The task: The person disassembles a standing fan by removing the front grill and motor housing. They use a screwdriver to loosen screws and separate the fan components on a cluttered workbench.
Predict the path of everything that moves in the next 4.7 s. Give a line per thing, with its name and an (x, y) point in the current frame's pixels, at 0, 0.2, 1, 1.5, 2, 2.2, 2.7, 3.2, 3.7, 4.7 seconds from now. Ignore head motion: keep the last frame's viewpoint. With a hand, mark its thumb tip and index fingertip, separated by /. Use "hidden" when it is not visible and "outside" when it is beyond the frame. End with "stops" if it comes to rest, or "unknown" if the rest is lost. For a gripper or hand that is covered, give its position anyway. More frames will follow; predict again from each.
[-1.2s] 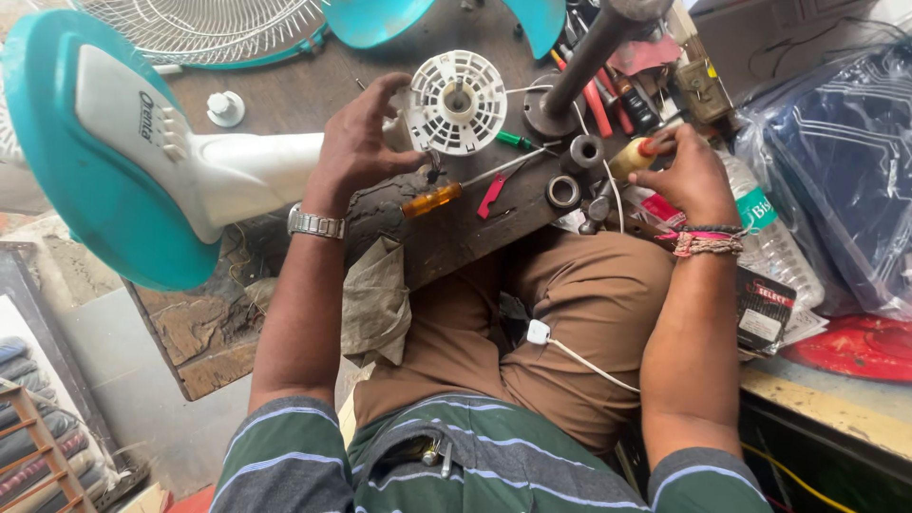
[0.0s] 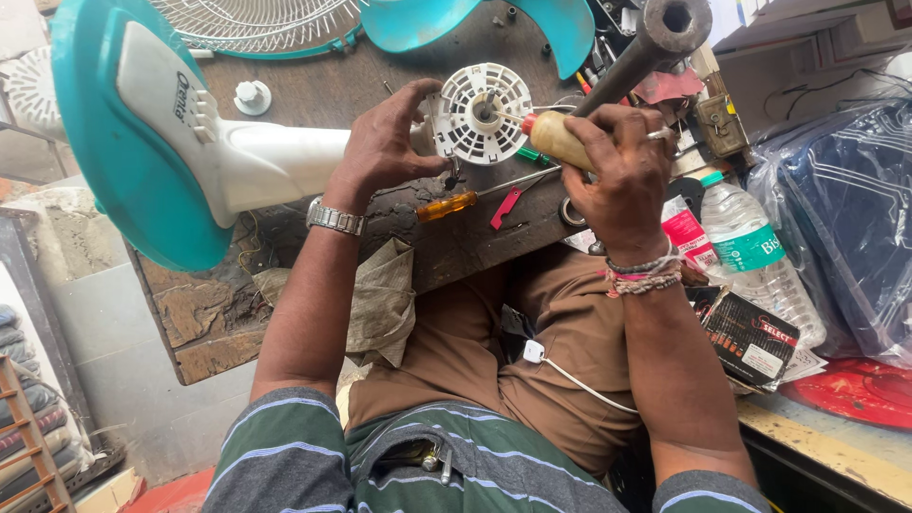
small oil bottle with red cap: (559, 138) (553, 135) (552, 136) (553, 137) (560, 136) (582, 144) (653, 167) (635, 172) stops
orange-handled screwdriver: (463, 201) (463, 201) (463, 201) (463, 201) (463, 201) (463, 201) (463, 201) (463, 201) (465, 216) (464, 224)
right hand: (565, 162)/(567, 122) (559, 156)/(561, 123) (561, 159)/(561, 125) (562, 157)/(558, 126) (561, 160)/(573, 121) (577, 164)/(598, 130) (660, 174)/(683, 154) (561, 188)/(560, 180) (500, 216)/(497, 204) (481, 105)/(459, 82)

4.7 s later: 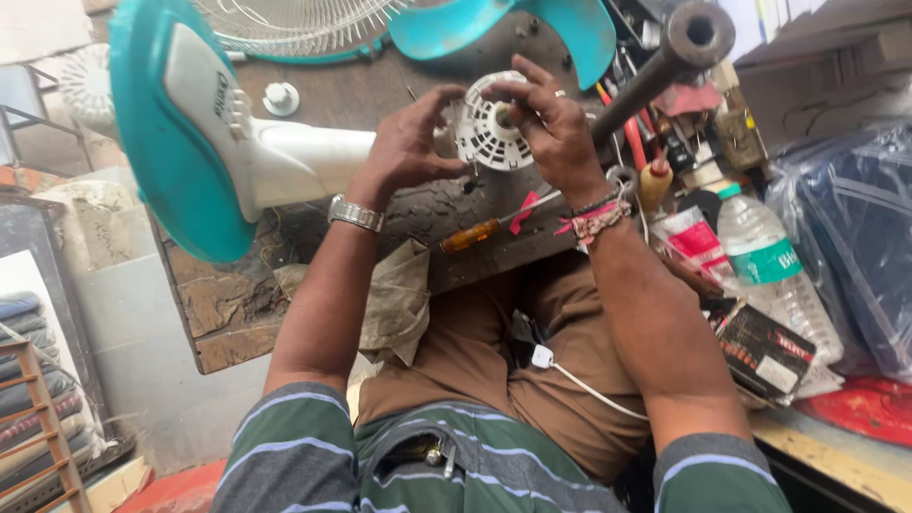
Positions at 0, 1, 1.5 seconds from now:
right hand: (509, 116)/(489, 93) (504, 126)/(498, 105) (491, 129)/(497, 102)

